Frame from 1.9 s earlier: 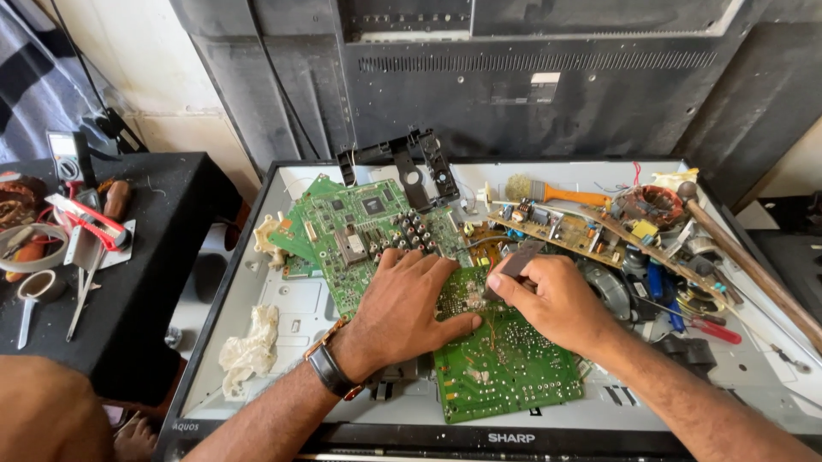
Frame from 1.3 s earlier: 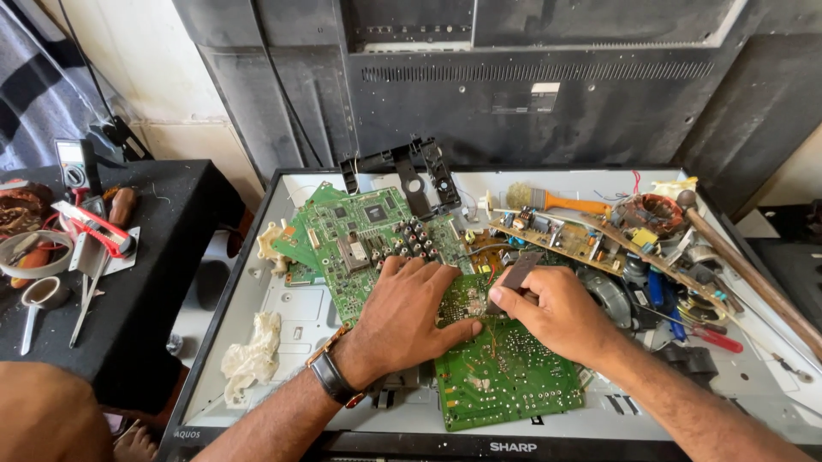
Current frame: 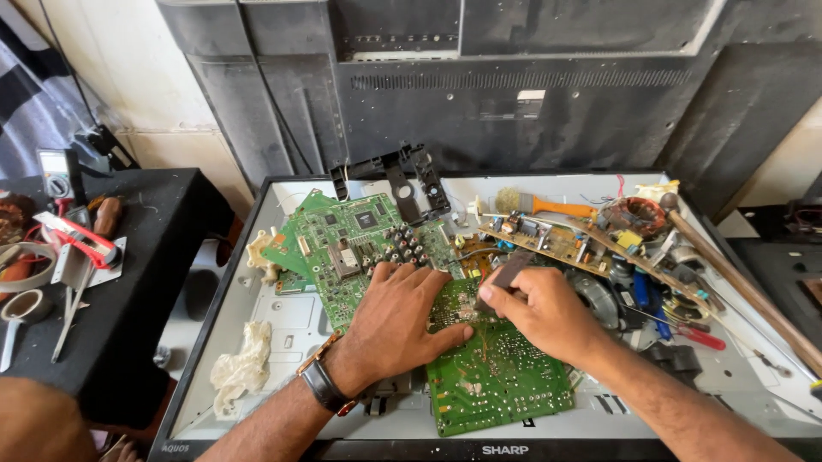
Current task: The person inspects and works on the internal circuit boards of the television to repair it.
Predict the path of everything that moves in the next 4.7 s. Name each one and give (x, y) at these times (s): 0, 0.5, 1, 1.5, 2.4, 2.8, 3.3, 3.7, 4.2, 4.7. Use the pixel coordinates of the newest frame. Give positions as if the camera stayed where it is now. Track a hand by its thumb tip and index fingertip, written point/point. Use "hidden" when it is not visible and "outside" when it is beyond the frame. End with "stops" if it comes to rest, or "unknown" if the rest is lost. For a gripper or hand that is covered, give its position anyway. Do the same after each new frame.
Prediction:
green soldered circuit board: (495, 357) (494, 359) (495, 358) (495, 358) (493, 345) (491, 346) (491, 338) (489, 344) (484, 330) (492, 260)
flat metal scraper blade: (505, 276) (504, 279) (505, 278) (505, 278) (524, 274) (522, 278) (524, 276) (526, 277) (601, 304) (653, 301)
left hand: (475, 330)/(446, 284) (474, 333)/(449, 286) (474, 331)/(450, 283) (475, 330)/(449, 284) (482, 328)/(453, 281) (491, 329)/(453, 283) (483, 330)/(455, 278) (473, 315)/(451, 284) (457, 291)/(444, 275) (420, 266)/(423, 248)
right hand: (486, 289)/(485, 308) (484, 296)/(484, 306) (484, 297)/(491, 311) (485, 298)/(496, 313) (508, 295)/(507, 306) (508, 297)/(507, 305) (509, 298)/(505, 301) (507, 297)/(502, 304) (573, 320)/(562, 321) (616, 295)/(605, 295)

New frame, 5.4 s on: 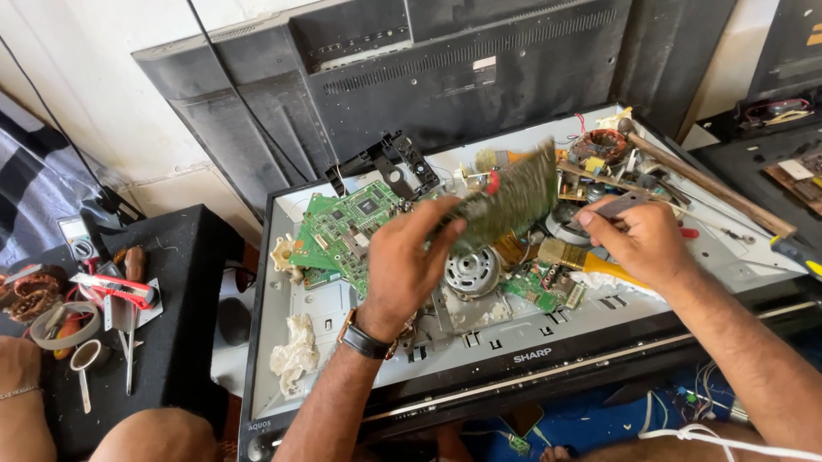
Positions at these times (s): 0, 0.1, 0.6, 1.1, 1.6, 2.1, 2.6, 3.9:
green soldered circuit board: (501, 205) (502, 208) (503, 205) (505, 199) (509, 203) (500, 245) (488, 247) (482, 248)
flat metal scraper blade: (611, 208) (611, 211) (621, 200) (613, 202) (613, 202) (622, 190) (513, 200) (486, 235)
left hand: (458, 223)/(456, 208) (459, 220)/(459, 201) (555, 362)/(538, 380) (495, 198)/(467, 178) (501, 190)/(459, 161) (487, 210)/(456, 212) (479, 207)/(451, 209) (475, 209)/(448, 211)
right hand: (584, 219)/(583, 215) (585, 222)/(582, 219) (597, 207)/(593, 208) (594, 211)/(588, 212) (596, 209)/(590, 214) (592, 190)/(580, 197) (496, 216)/(497, 233) (473, 246)/(480, 259)

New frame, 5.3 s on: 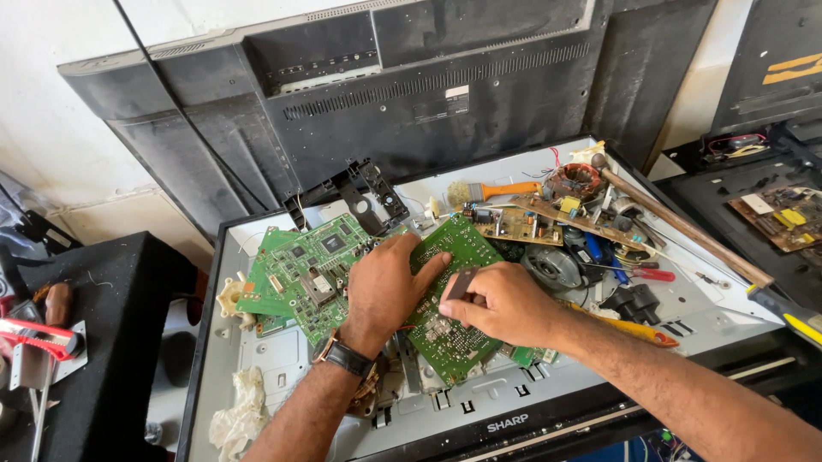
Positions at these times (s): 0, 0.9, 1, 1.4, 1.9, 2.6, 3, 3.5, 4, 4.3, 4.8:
flat metal scraper blade: (457, 289) (459, 290) (455, 299) (458, 298) (462, 287) (464, 286) (465, 286) (464, 289) (477, 277) (471, 285) (468, 290)
right hand: (451, 307)/(446, 313) (450, 305)/(442, 300) (449, 313)/(443, 308) (450, 316)/(448, 316) (455, 306)/(453, 317) (456, 303)/(452, 312) (459, 303)/(449, 306) (456, 305)/(450, 314) (460, 296)/(468, 314) (456, 302)/(459, 317) (457, 307)/(455, 315)

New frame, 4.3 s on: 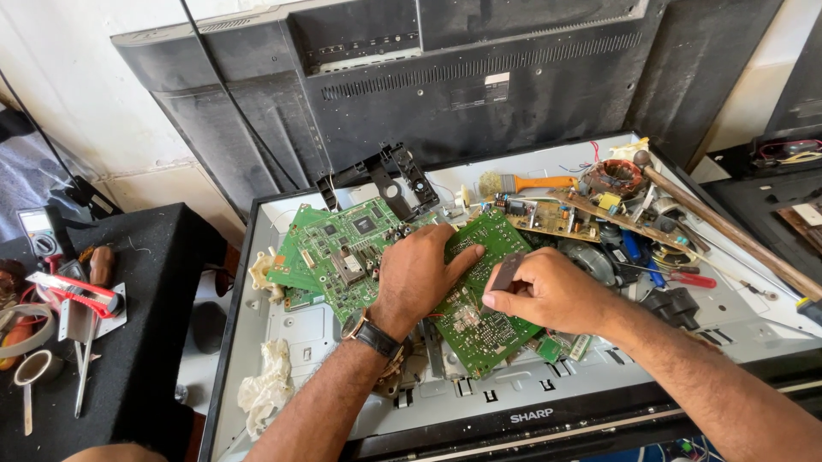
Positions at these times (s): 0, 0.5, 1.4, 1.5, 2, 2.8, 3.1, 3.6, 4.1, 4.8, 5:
green soldered circuit board: (485, 293) (485, 294) (471, 252) (451, 217) (440, 192) (453, 199) (457, 203) stops
flat metal scraper blade: (503, 276) (499, 281) (566, 212) (577, 199) (544, 222) (526, 220) (530, 220) stops
left hand: (481, 250)/(451, 248) (479, 249)/(450, 243) (446, 219)/(432, 228) (402, 191)/(406, 209) (367, 185)/(385, 202) (403, 199)/(403, 211) (414, 205)/(407, 214) (421, 211)/(408, 216) (422, 214)/(408, 221) stops
right hand: (486, 291)/(489, 307) (486, 297)/(484, 305) (535, 232)/(527, 243) (550, 209)/(538, 212) (519, 236)/(508, 235) (504, 231)/(498, 223) (507, 228)/(499, 222) (509, 229)/(502, 224) (514, 234)/(507, 230) stops

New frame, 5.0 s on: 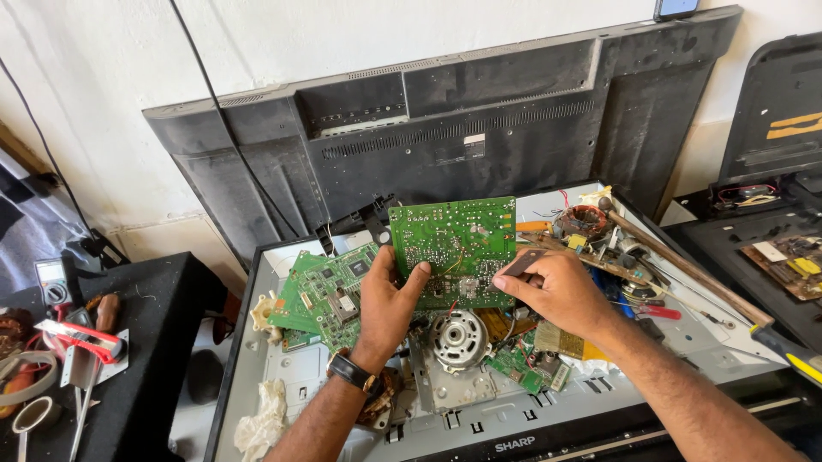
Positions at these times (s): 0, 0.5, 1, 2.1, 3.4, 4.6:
green soldered circuit board: (452, 253) (453, 256) (454, 255) (453, 257) (455, 325) (437, 311)
left hand: (417, 265)/(407, 268) (420, 266)/(406, 271) (421, 266)/(406, 273) (413, 260)/(409, 270) (443, 267)/(442, 268) (410, 255)/(394, 269)
right hand: (502, 278)/(495, 272) (498, 279)/(494, 274) (502, 279)/(498, 274) (500, 283)/(496, 278) (502, 300)/(487, 306) (509, 290)/(490, 276)

